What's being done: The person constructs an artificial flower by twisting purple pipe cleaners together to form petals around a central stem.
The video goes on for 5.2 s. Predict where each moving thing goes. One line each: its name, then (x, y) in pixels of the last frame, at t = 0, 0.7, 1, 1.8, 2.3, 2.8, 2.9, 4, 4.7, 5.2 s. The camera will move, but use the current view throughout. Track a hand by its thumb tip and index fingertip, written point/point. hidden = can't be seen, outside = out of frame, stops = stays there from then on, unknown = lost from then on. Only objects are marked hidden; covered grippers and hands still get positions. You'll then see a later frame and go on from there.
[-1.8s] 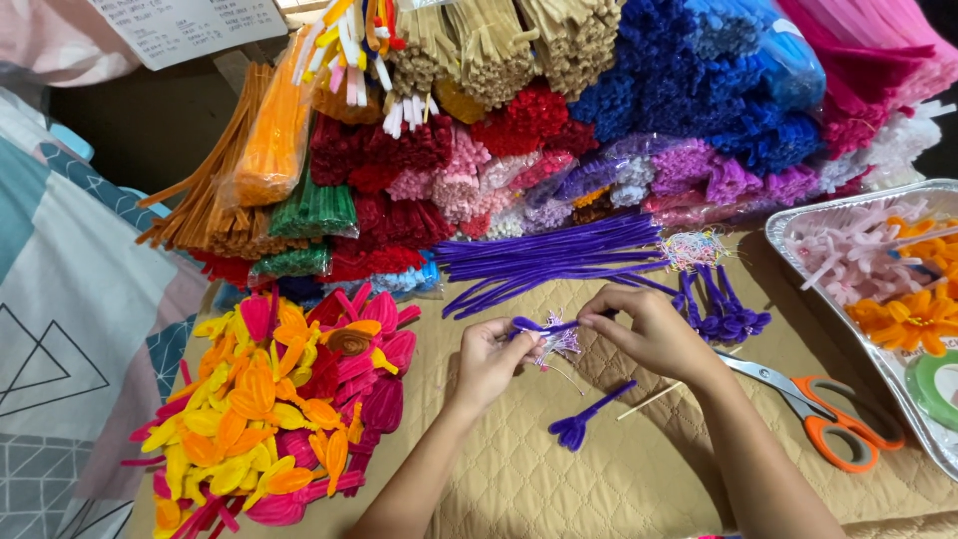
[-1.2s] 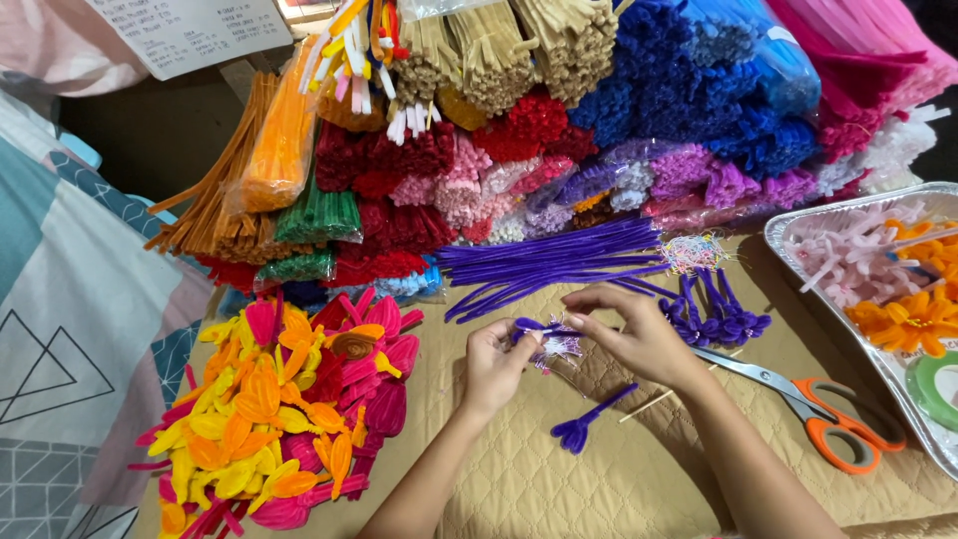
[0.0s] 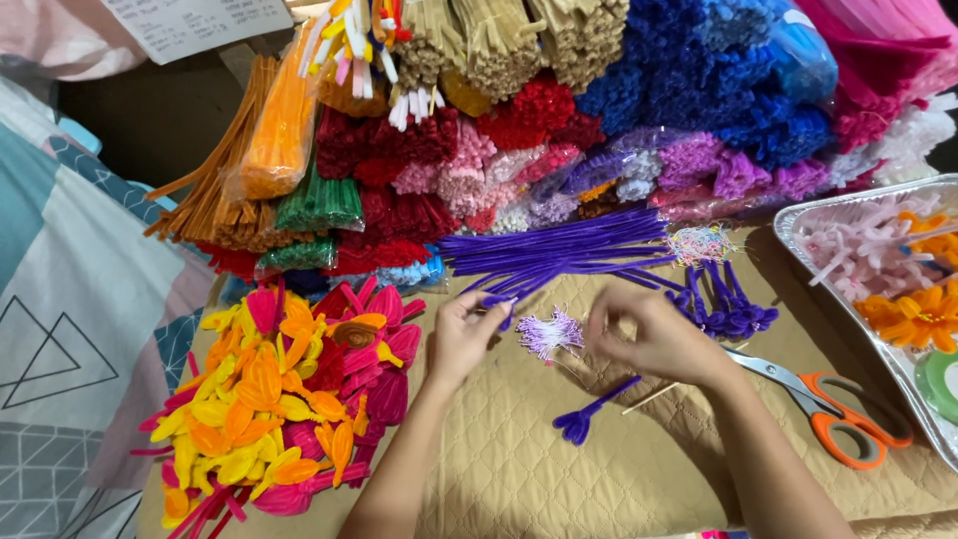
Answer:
purple pipe cleaner petal piece: (500, 305) (534, 325) (539, 347) (559, 327) (542, 323) (550, 356) (552, 357) (542, 337) stops
purple pipe cleaner petal piece: (585, 416) (594, 284) (609, 279) (559, 316) (659, 250) (568, 347) (569, 347) hidden hidden hidden
left hand: (508, 311)/(504, 307) (536, 335)/(534, 324) (548, 359)/(547, 345) (544, 337)/(547, 331) (535, 334)/(532, 333) (558, 366)/(560, 352) (559, 366)/(561, 355) (550, 340)/(548, 345) (552, 354)/(549, 350) (551, 344)/(548, 341)
right hand: (591, 346)/(587, 341) (603, 298)/(603, 287) (615, 283)/(609, 294) (563, 317)/(557, 319) (665, 252)/(659, 248) (569, 354)/(569, 348) (570, 357)/(572, 350) (565, 339)/(562, 335) (561, 341)/(560, 344) (605, 339)/(605, 334)

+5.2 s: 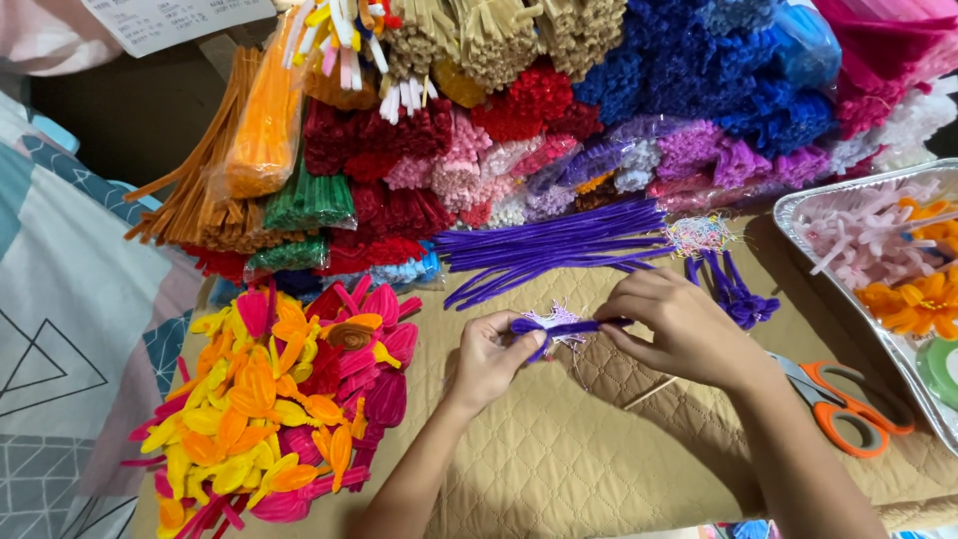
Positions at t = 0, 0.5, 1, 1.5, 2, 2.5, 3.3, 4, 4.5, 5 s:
purple pipe cleaner petal piece: (545, 329) (576, 369) (596, 385) (578, 364) (554, 349) (537, 327) (536, 342) (523, 345) (527, 348) (537, 365)
left hand: (549, 336)/(546, 333) (575, 379)/(576, 377) (586, 398)/(590, 382) (577, 378)/(574, 365) (554, 359)/(545, 346) (539, 333)/(534, 339) (539, 350)/(535, 342) (525, 348)/(528, 348) (537, 352)/(537, 352) (548, 374)/(536, 376)
right hand: (604, 330)/(605, 325) (586, 317)/(588, 320) (588, 331)/(585, 328) (601, 325)/(592, 320) (590, 334)/(592, 335) (576, 363)/(578, 363) (579, 353)/(574, 343) (552, 340)/(546, 343) (568, 348)/(560, 347) (560, 354)/(560, 344)

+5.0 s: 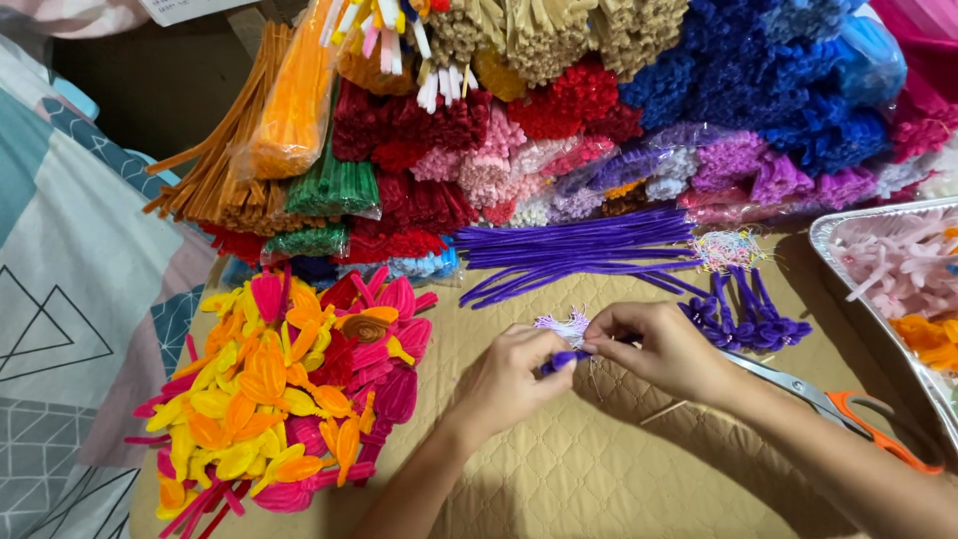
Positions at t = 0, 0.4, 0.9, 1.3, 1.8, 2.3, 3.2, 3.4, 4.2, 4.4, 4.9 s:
purple pipe cleaner petal piece: (563, 358) (563, 359) (578, 340) (560, 336) (568, 338) (571, 343) (594, 374) (599, 395) (559, 344) (556, 355) (555, 351)
left hand: (574, 367)/(562, 369) (578, 366)/(563, 364) (584, 372)/(576, 315) (561, 346)/(561, 333) (545, 339)/(547, 329) (550, 349)/(558, 330) (575, 380)/(586, 368) (581, 392)/(591, 386) (553, 348)/(542, 344) (556, 351)/(543, 351) (545, 343)/(538, 336)
right hand: (586, 348)/(586, 339) (589, 353)/(588, 351) (602, 365)/(591, 364) (570, 354)/(552, 345) (590, 342)/(589, 351) (591, 350)/(591, 341) (608, 343)/(602, 346) (612, 380)/(603, 370) (592, 366)/(581, 377) (584, 376)/(588, 390) (584, 367)/(587, 355)

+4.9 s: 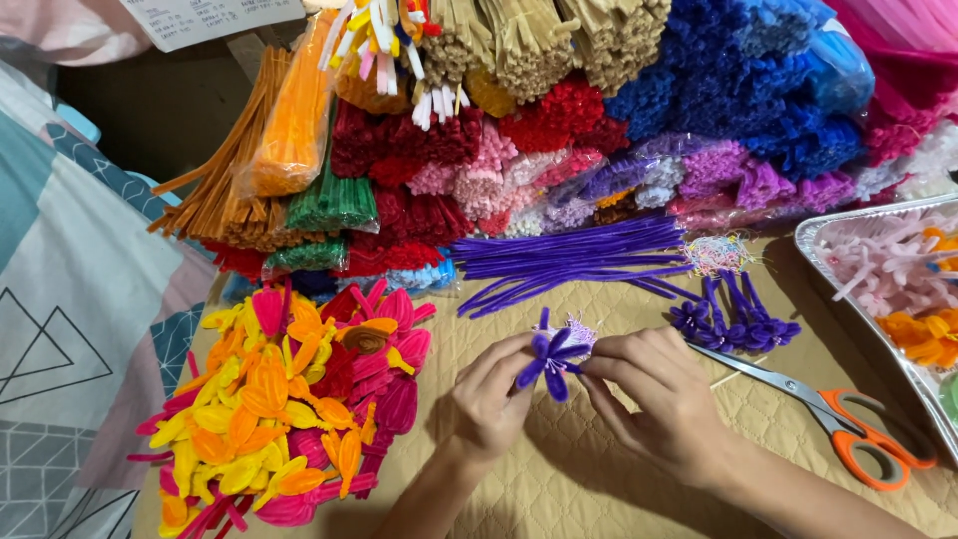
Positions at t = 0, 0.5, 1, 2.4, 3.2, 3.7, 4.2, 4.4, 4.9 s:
purple pipe cleaner petal piece: (551, 361) (555, 352) (554, 353) (580, 367) (533, 399) (561, 350) (550, 367) (560, 351) (573, 317)
left hand: (540, 353)/(534, 346) (545, 351)/(535, 352) (558, 354)/(540, 346) (576, 372)/(578, 352) (587, 377)/(588, 380) (616, 367)/(598, 355) (602, 335)/(563, 371) (615, 374)/(586, 342) (563, 316)/(562, 315)
right hand: (579, 375)/(581, 364) (581, 394)/(570, 399) (580, 385)/(571, 374) (599, 372)/(570, 359) (554, 386)/(563, 414) (554, 374)/(564, 373) (547, 349)/(553, 357) (561, 370)/(556, 335) (609, 310)/(601, 300)

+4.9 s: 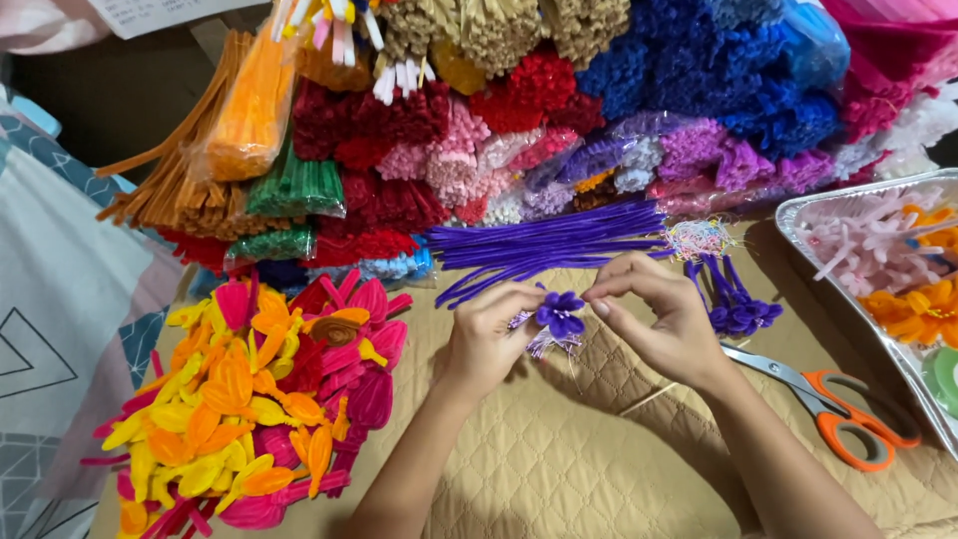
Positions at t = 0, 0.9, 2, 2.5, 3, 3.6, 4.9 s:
purple pipe cleaner petal piece: (560, 313) (578, 327) (574, 317) (546, 352) (543, 360) (573, 306) (563, 305)
left hand: (549, 312)/(548, 310) (564, 323)/(558, 322) (599, 338)/(584, 302) (608, 362)/(594, 348) (615, 352)/(565, 367) (576, 321)/(583, 275) (553, 302)/(566, 291)
right hand: (595, 305)/(587, 295) (602, 315)/(597, 311) (581, 320)/(559, 318) (550, 358)/(541, 356) (551, 368)/(537, 364) (568, 309)/(557, 301) (563, 337)/(563, 334)

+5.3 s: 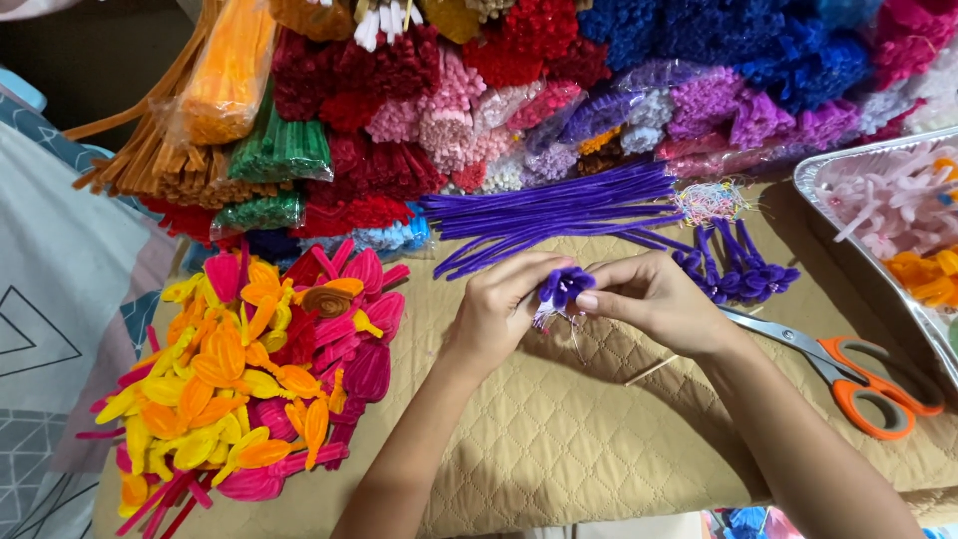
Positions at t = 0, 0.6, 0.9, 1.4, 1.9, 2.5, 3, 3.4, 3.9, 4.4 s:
left hand: (553, 278)/(573, 262) (551, 280)/(573, 268) (547, 284)/(578, 269) (558, 278)/(565, 266) (563, 285)/(580, 281) (563, 283)/(577, 288) (557, 289)/(573, 286) (557, 283)/(575, 285) (555, 274)/(566, 267) (557, 275)/(571, 275)
right hand: (579, 307)/(568, 304) (582, 310)/(572, 306) (588, 308)/(575, 311) (579, 315)/(566, 310) (581, 317)/(571, 319) (567, 324)/(562, 322) (592, 312)/(578, 318) (574, 322)/(561, 320) (588, 310)/(575, 309) (586, 316)/(569, 311)

